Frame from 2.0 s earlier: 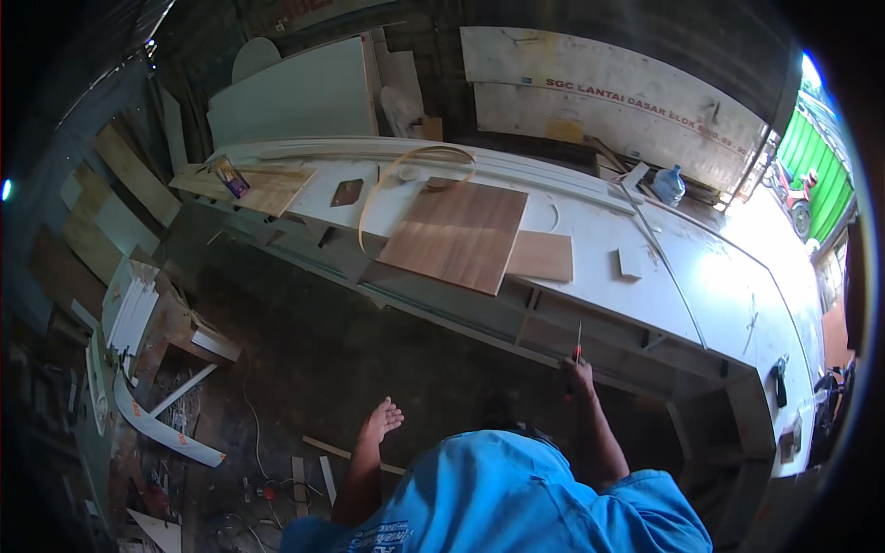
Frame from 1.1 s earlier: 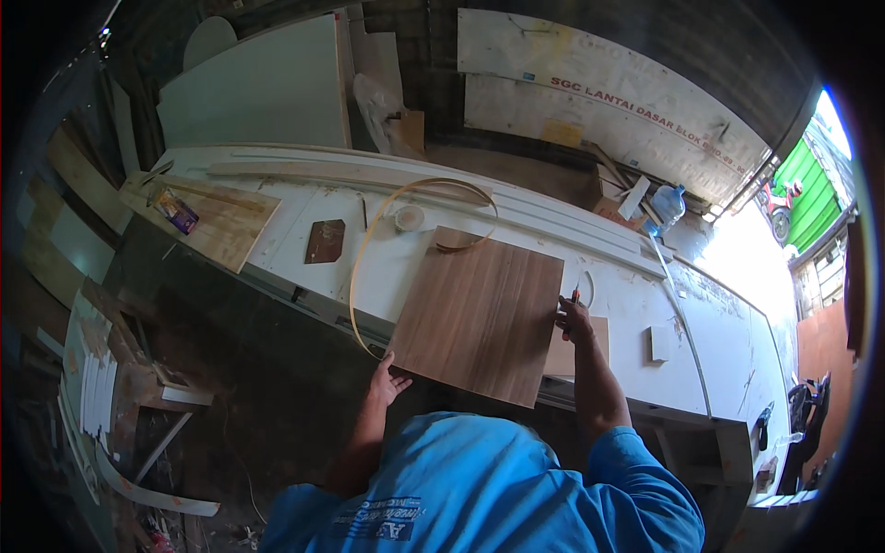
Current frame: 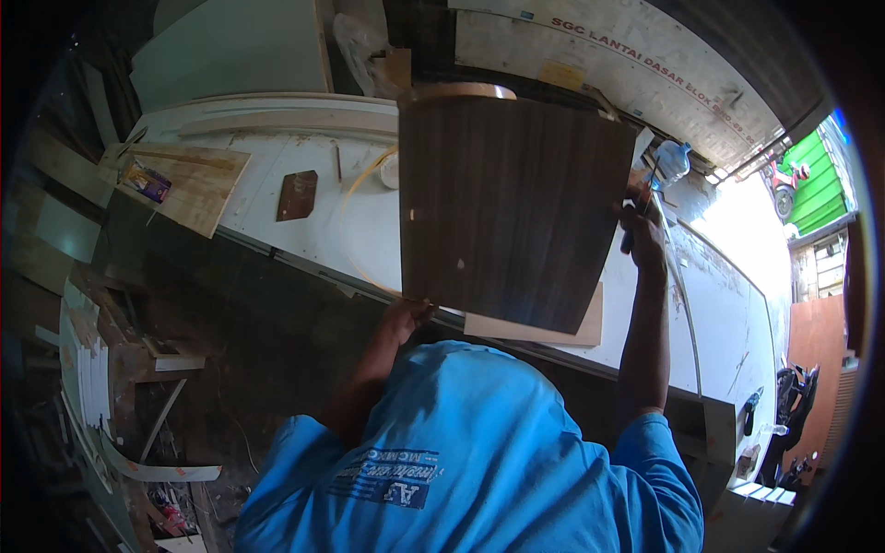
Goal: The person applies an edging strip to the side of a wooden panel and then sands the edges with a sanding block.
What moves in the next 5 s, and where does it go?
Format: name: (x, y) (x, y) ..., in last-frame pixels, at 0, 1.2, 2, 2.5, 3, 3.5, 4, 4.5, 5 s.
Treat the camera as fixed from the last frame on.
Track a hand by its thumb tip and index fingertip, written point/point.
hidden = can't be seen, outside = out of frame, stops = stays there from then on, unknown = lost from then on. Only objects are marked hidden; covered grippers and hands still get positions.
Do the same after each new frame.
wood-grain laminated panel: (509, 210) (552, 282) (611, 265) (653, 308) (664, 308) (682, 304) (677, 300) (676, 304) (673, 307)
orange and black utility knife: (636, 214) (682, 301) (676, 318) (633, 365) (599, 342) (584, 327) stops
long tan edging strip: (456, 90) (525, 217) (577, 193) (555, 157) (458, 152) (494, 155) (498, 149) (495, 160) (483, 156)
left hand: (425, 300)/(427, 292) (458, 299)/(460, 292) (665, 369)/(695, 316) (679, 278)/(687, 229) (675, 282)/(669, 257) (678, 290)/(675, 266) (671, 289)/(671, 264) (671, 306)/(676, 282) (665, 315)/(676, 289)
right hand: (617, 208)/(618, 195) (660, 299)/(668, 291) (663, 302)/(667, 293) (644, 360)/(629, 360) (603, 336)/(593, 347) (581, 330)/(583, 334) (578, 332)/(579, 333) (579, 336)/(581, 336) (580, 343)/(583, 342)

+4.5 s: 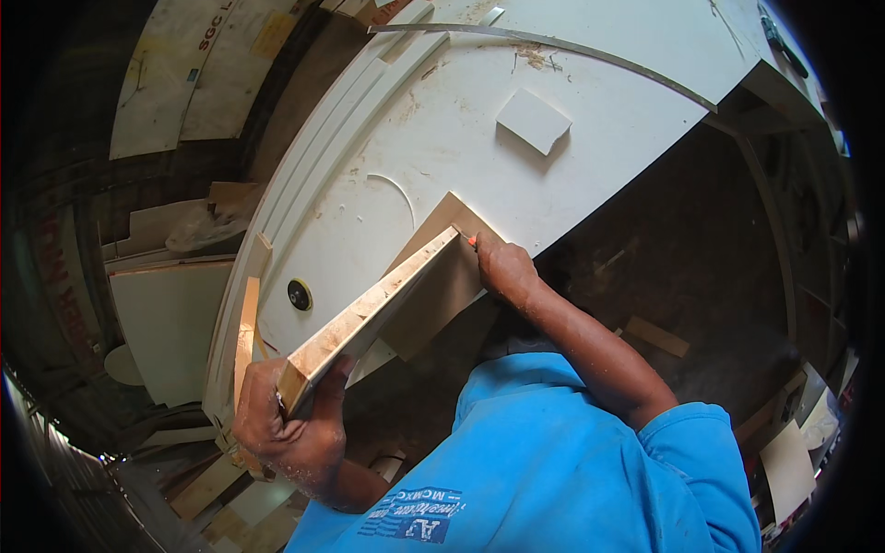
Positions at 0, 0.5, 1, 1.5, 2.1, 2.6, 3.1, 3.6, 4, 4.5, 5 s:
wood-grain laminated panel: (371, 315) (380, 312) (376, 315) (380, 317) (392, 313) (376, 344) (327, 353) (320, 358) (325, 346) (327, 295) (312, 320)
orange and black utility knife: (472, 242) (478, 246) (484, 251) (473, 239) (478, 251) (491, 238) (416, 264) (434, 271) (490, 228) (495, 166) (489, 167)
long tan edging strip: (249, 311) (244, 316) (251, 318) (248, 325) (268, 319) (241, 372) (254, 334) (253, 332) (221, 290) (243, 233) (224, 270)
left hand: (350, 359)/(301, 361) (360, 373)/(311, 367) (353, 365)/(311, 364) (359, 368)/(312, 377) (370, 374)/(321, 376) (364, 369)/(318, 378) (214, 541)/(209, 504) (266, 437)/(264, 420) (270, 402)/(247, 409) (282, 364)/(244, 382) (215, 429)/(225, 381)
right hand: (484, 256)/(487, 251) (492, 262)/(494, 255) (496, 263)/(499, 258) (483, 252)/(488, 246) (491, 264)/(494, 256) (497, 254)/(504, 240) (393, 308)/(391, 268) (390, 284)/(391, 257) (448, 204)/(445, 177) (451, 135)/(449, 112) (434, 129)/(441, 113)

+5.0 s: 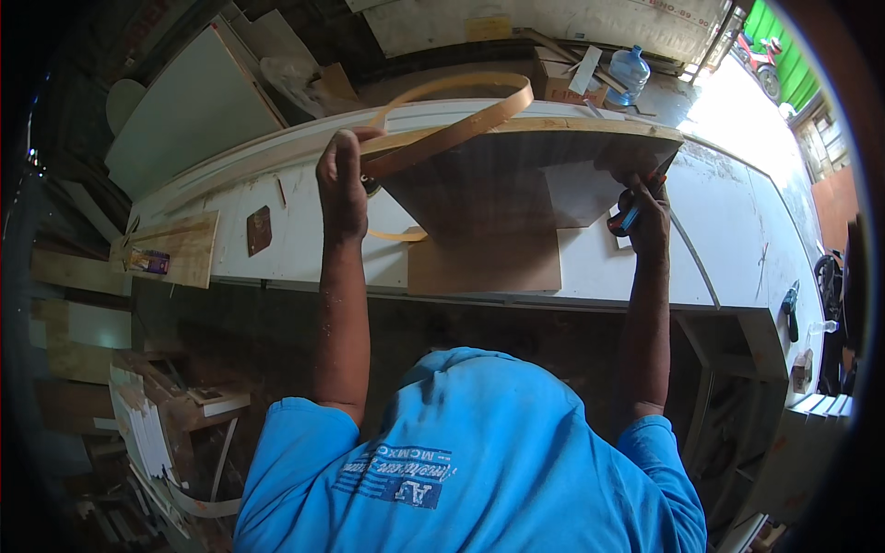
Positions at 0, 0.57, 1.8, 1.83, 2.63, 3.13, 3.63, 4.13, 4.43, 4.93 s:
wood-grain laminated panel: (512, 173) (482, 196) (377, 207) (384, 200) (450, 191) (466, 189) (475, 184) (488, 185) (493, 197) (495, 207)
orange and black utility knife: (633, 212) (641, 251) (596, 268) (602, 272) (545, 308) (523, 264) (513, 254) (517, 255) (518, 258) (518, 265)
long tan edging strip: (519, 94) (466, 123) outside outside (432, 323) (488, 332) (556, 344) (561, 318) (564, 305) (569, 305)
left hand: (341, 135)/(376, 130) (372, 183)/(392, 173) (273, 196)/(284, 162) (280, 189)/(290, 154) (341, 184)/(372, 146) (414, 162)/(419, 134) (450, 160)/(444, 139) (457, 183)/(431, 155) (456, 199)/(435, 169) (446, 200)/(442, 174)
right hand: (634, 173)/(635, 172) (626, 243)/(643, 230) (573, 272)/(567, 265) (578, 276)/(574, 270) (536, 315)/(544, 316) (517, 269)/(526, 275) (509, 261)/(515, 264) (515, 259)/(515, 260) (518, 267)/(520, 268) (520, 279)/(521, 277)

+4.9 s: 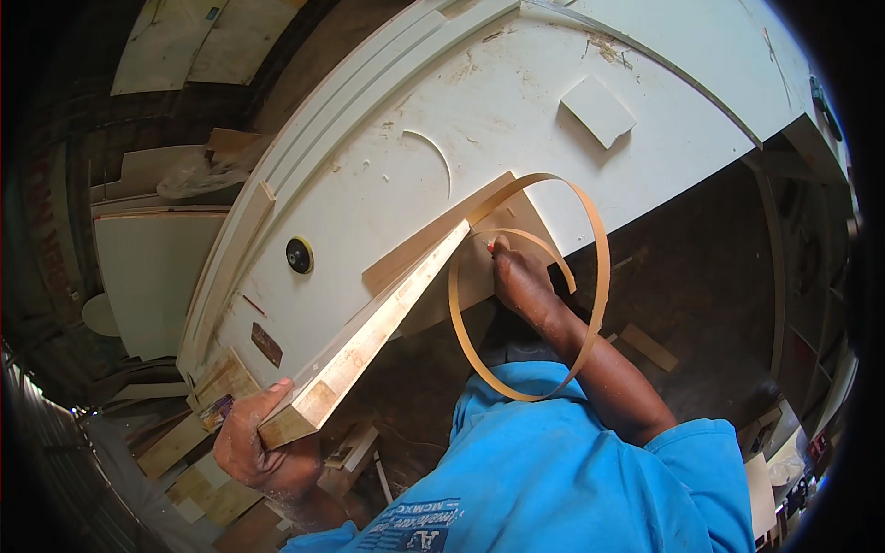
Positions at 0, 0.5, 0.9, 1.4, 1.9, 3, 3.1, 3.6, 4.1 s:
wood-grain laminated panel: (373, 328) (367, 316) (374, 324) (375, 341) (378, 349) (354, 307) (350, 305) (348, 302) (393, 325)
orange and black utility knife: (491, 246) (495, 251) (484, 239) (485, 242) (489, 245) (567, 311) (592, 311) (701, 332) (744, 345)
long tan edging strip: (539, 397) (533, 405) (531, 404) (524, 399) (519, 393) (528, 367) (535, 361) (689, 407) (728, 390)
left hand: (311, 397)/(279, 390) (323, 395)/(283, 390) (328, 400)/(288, 394) (339, 410)/(291, 411) (337, 420)/(299, 415) (322, 383)/(273, 381) (316, 382)/(268, 374) (296, 389)/(262, 377) (433, 358)/(425, 337)
right hand: (502, 262)/(504, 255) (504, 263)/(505, 256) (492, 250)/(492, 247) (492, 256)/(483, 252) (502, 269)/(493, 255) (555, 298)/(550, 310) (582, 286)/(573, 302) (693, 335)/(672, 337) (740, 333)/(727, 338)

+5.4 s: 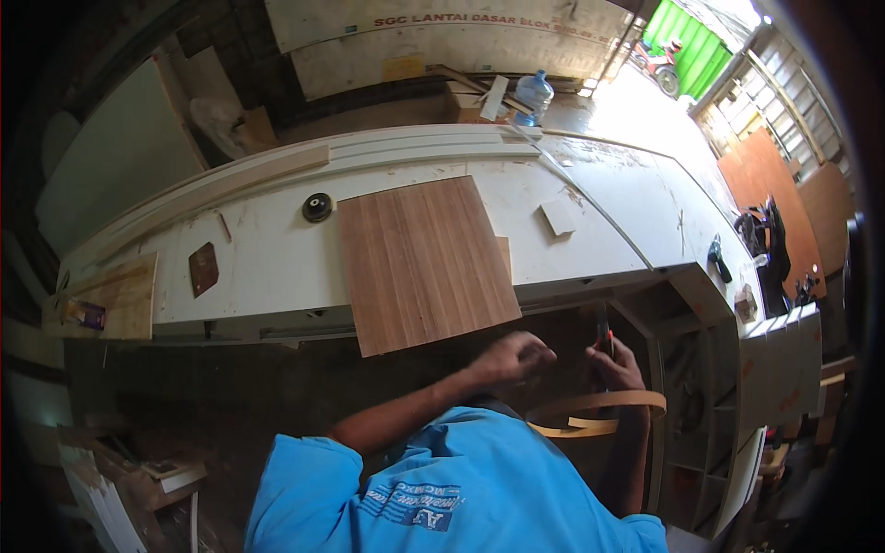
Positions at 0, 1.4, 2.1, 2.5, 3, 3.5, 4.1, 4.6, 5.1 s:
orange and black utility knife: (606, 339) (523, 239) stops
long tan edging strip: (602, 401) (375, 305) (379, 432) (416, 492) (385, 478) (377, 422) (366, 372) (381, 361) (399, 363)
left hand: (547, 363)/(538, 342) (264, 239)/(302, 216) (364, 323)/(402, 331) (422, 285)/(420, 303) (249, 317)/(246, 323) (345, 422)/(360, 409) (338, 377)/(329, 383) (356, 367)/(351, 371) (379, 374)/(376, 374)
right hand: (588, 348)/(593, 351) (468, 242)/(459, 247) (545, 381)/(557, 358) (614, 495)/(623, 482) (580, 532)/(571, 527) (429, 388)/(427, 388) (457, 354)/(460, 349) (488, 343)/(482, 340) (502, 338)/(500, 339)

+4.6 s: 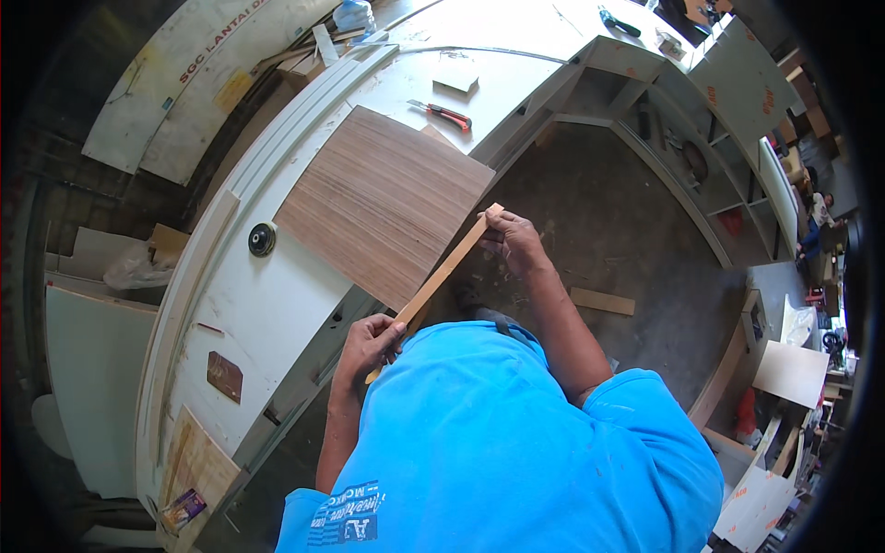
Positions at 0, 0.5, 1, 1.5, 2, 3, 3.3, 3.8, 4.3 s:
long tan edging strip: (418, 301) (434, 290) (452, 281) (440, 284) (438, 282) (436, 283) (436, 283) (431, 292) (427, 291)
left hand: (402, 324)/(402, 332) (426, 313)/(423, 316) (439, 317)/(429, 319) (423, 328)/(414, 327) (419, 324)/(412, 325) (416, 325)/(409, 327) (419, 325)/(411, 326) (409, 337)/(401, 335) (403, 335)/(397, 334)
right hand: (489, 211)/(482, 213) (497, 201)/(496, 204) (489, 192)/(491, 200) (482, 184)/(482, 188) stops

